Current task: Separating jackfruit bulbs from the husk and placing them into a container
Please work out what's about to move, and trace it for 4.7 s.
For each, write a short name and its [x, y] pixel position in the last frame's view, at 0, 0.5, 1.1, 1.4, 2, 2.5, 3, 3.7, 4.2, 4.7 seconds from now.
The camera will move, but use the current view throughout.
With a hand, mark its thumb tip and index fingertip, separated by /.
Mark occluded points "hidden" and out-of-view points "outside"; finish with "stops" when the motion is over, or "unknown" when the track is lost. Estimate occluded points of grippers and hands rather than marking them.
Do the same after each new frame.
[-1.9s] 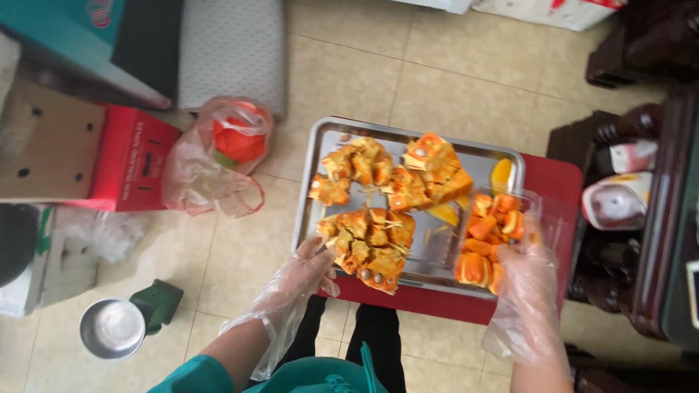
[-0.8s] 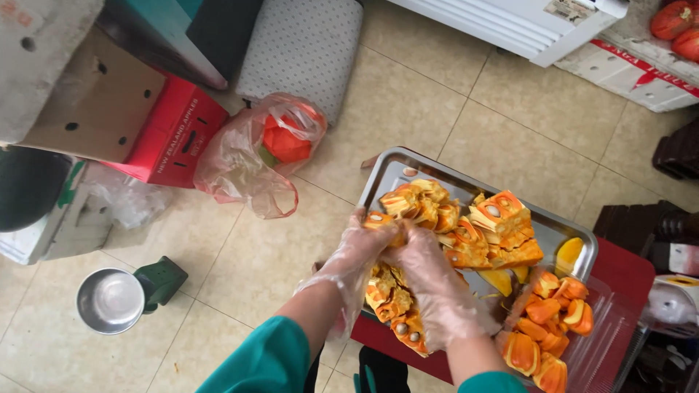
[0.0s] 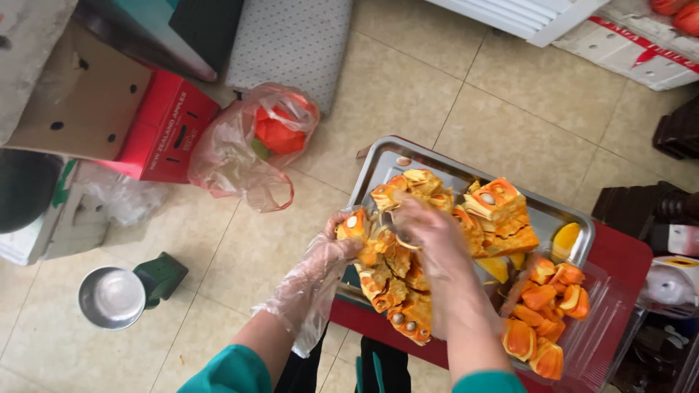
jackfruit piece with large orange bulb: [357, 234] [410, 270] [441, 311] [466, 330] [491, 318] [496, 336] [475, 331] [404, 291] [428, 297] [468, 342]
small jackfruit chunk with husk: hidden hidden hidden [397, 278] [391, 240] [387, 236] stops
left hand: [371, 248]/[358, 216] [405, 287]/[372, 213] [427, 329]/[386, 226] [420, 322]/[390, 237] [426, 258]/[389, 212] [487, 304]/[515, 306] [468, 360]/[486, 289] [391, 289]/[417, 268] [389, 255]/[440, 261] [424, 299]/[481, 279]
right hand: [390, 226]/[389, 209] [385, 294]/[431, 243] [425, 339]/[510, 283] [437, 359]/[532, 282] [468, 351]/[554, 281] [466, 330]/[558, 285] [454, 342]/[542, 279] [464, 317]/[519, 269] [473, 322]/[473, 314] [470, 351]/[484, 337]

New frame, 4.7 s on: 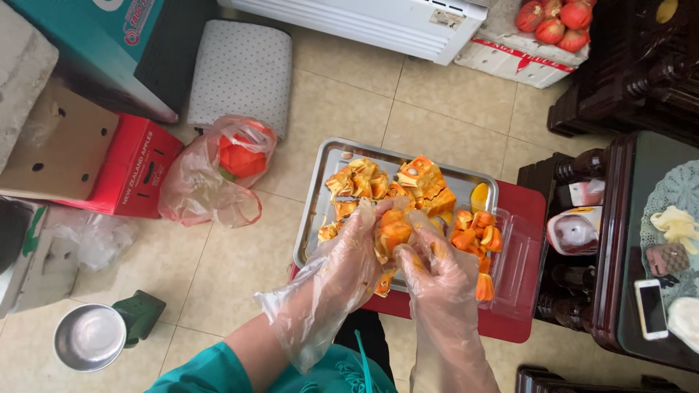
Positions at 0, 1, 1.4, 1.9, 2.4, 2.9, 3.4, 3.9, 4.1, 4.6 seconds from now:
jackfruit piece with large orange bulb: [393, 231] [386, 235] [388, 239] [372, 228] [360, 217] [369, 235] [353, 207] [374, 212] [373, 217] [375, 230]
left hand: [361, 208]/[402, 201] [348, 216]/[397, 204] [372, 232]/[387, 210] [361, 218]/[389, 199] [383, 239]/[358, 198] [370, 258]/[365, 204] [357, 214]/[350, 187] [340, 203]/[359, 185] [378, 237]/[373, 197] [375, 253]/[370, 217]
right hand: [403, 250]/[410, 239] [407, 261]/[405, 241] [402, 256]/[398, 251] [409, 260]/[415, 247] [396, 248]/[397, 226] [390, 235]/[394, 223] [403, 243]/[398, 238] [369, 227]/[372, 214] [385, 232]/[379, 232] [398, 243]/[397, 253]

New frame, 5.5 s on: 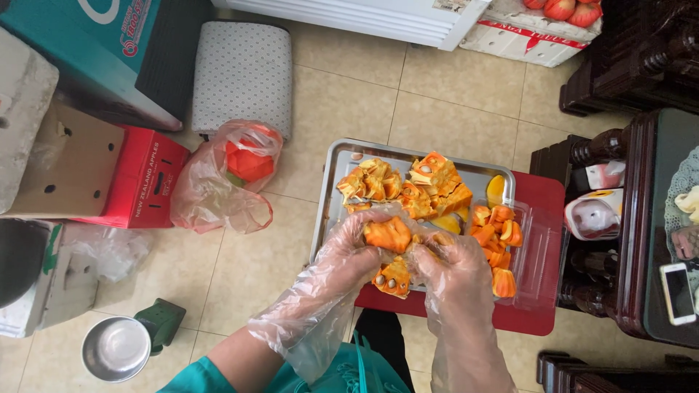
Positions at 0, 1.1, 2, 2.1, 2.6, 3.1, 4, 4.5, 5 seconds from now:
jackfruit piece with large orange bulb: [388, 235] [380, 236] [401, 242] [406, 239] [406, 243] [415, 251] [401, 237] [398, 235] [394, 237]
left hand: [377, 260]/[387, 220] [391, 261]/[382, 222] [394, 258]/[387, 206] [394, 251]/[388, 215] [405, 272]/[415, 238] [414, 281]/[428, 240] [405, 265]/[419, 238] [399, 238]/[418, 221] [399, 245]/[408, 216]
right hand: [417, 249]/[412, 236] [417, 227]/[415, 249] [415, 256]/[405, 251] [419, 257]/[408, 250] [421, 273]/[412, 267] [429, 264]/[431, 270] [441, 263]/[444, 249] [447, 252]/[432, 256] [416, 250]/[411, 239]

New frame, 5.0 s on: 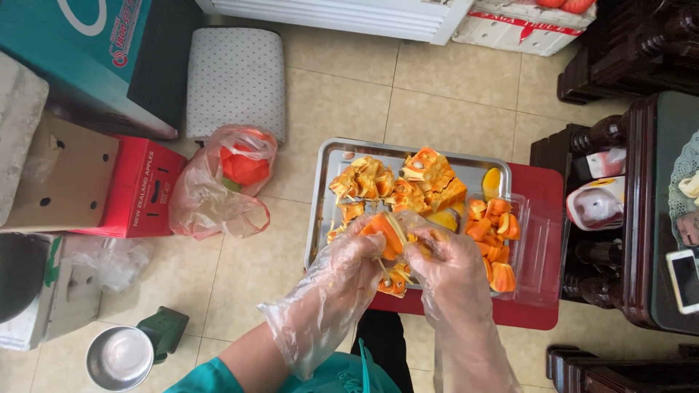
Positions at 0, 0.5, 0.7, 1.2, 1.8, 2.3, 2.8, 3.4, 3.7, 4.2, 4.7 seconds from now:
jackfruit piece with large orange bulb: [382, 235] [381, 241] [380, 243] [380, 261] [375, 253] [380, 248] [394, 250] [389, 241] [390, 241] [407, 246] [491, 278]
left hand: [387, 242]/[396, 212] [388, 249]/[394, 223] [391, 250]/[398, 223] [379, 266]/[395, 246] [380, 276]/[390, 219] [383, 264]/[377, 207] [386, 267]/[389, 205] [389, 250]/[400, 209] [366, 230]/[393, 219] [411, 247]/[427, 241] [465, 255]/[448, 246]
right hand: [406, 247]/[401, 235] [407, 256]/[401, 248] [401, 260]/[401, 245] [408, 259]/[403, 255] [422, 261]/[425, 241] [423, 262]/[435, 222] [422, 252]/[436, 223] [428, 239]/[421, 251] [402, 258]/[429, 224] [399, 269]/[412, 230] [489, 297]/[494, 267]

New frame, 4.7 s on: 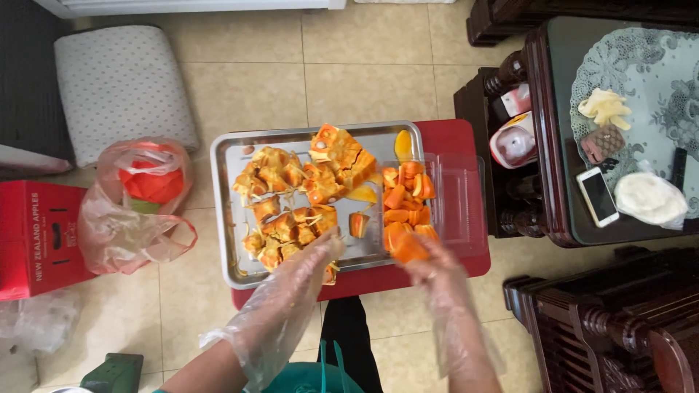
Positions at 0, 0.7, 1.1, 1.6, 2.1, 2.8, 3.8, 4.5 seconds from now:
jackfruit piece with large orange bulb: [407, 246] [425, 216] [417, 211] stops
small jackfruit bulb with pale fibers: [358, 225] [358, 225] [358, 225] [353, 219] [349, 218] [234, 273] [197, 279] [184, 273]
left hand: [337, 242]/[342, 229] [342, 223]/[349, 229] [335, 247]/[344, 265] [278, 253]/[243, 229] [269, 268]/[275, 239] [250, 315]/[276, 263] [211, 303]/[229, 260] [159, 311]/[209, 245]
right hand: [406, 265]/[410, 233] [421, 213]/[424, 194] [414, 210]/[417, 209] [350, 228]/[359, 215] [337, 234]/[346, 212] [254, 305]/[261, 233] [244, 278]/[216, 243] [230, 293]/[220, 225]

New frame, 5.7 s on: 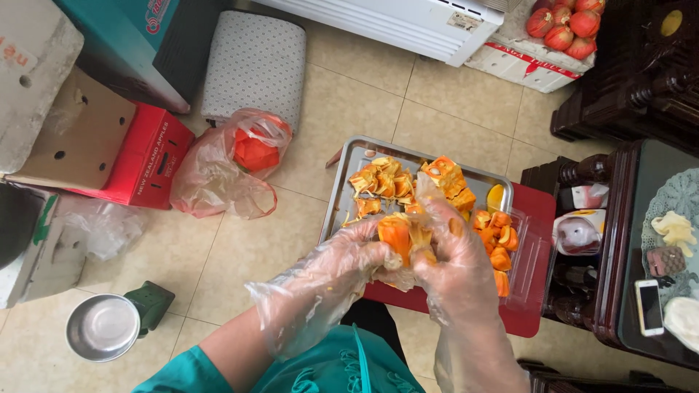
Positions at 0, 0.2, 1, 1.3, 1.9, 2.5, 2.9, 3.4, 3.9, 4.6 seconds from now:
small jackfruit bulb with pale fibers: [400, 236] [409, 239] [409, 232] [412, 236] [410, 240] [417, 243] [401, 234] [396, 242] [402, 250] [362, 220]
left hand: [397, 253]/[414, 226] [396, 241]/[411, 222] [407, 254]/[399, 221] [402, 259]/[409, 232] [410, 267]/[411, 238] [417, 268]/[419, 234] [398, 246]/[407, 218] [403, 262]/[412, 223] [407, 270]/[417, 231] [379, 235]/[381, 200]
right hand: [419, 255]/[425, 203] [426, 258]/[436, 200] [414, 262]/[429, 207] [415, 257]/[429, 204] [427, 252]/[449, 204] [432, 255]/[452, 200] [461, 253]/[480, 203] [420, 249]/[433, 205] [431, 259]/[444, 206] [431, 239]/[447, 204]

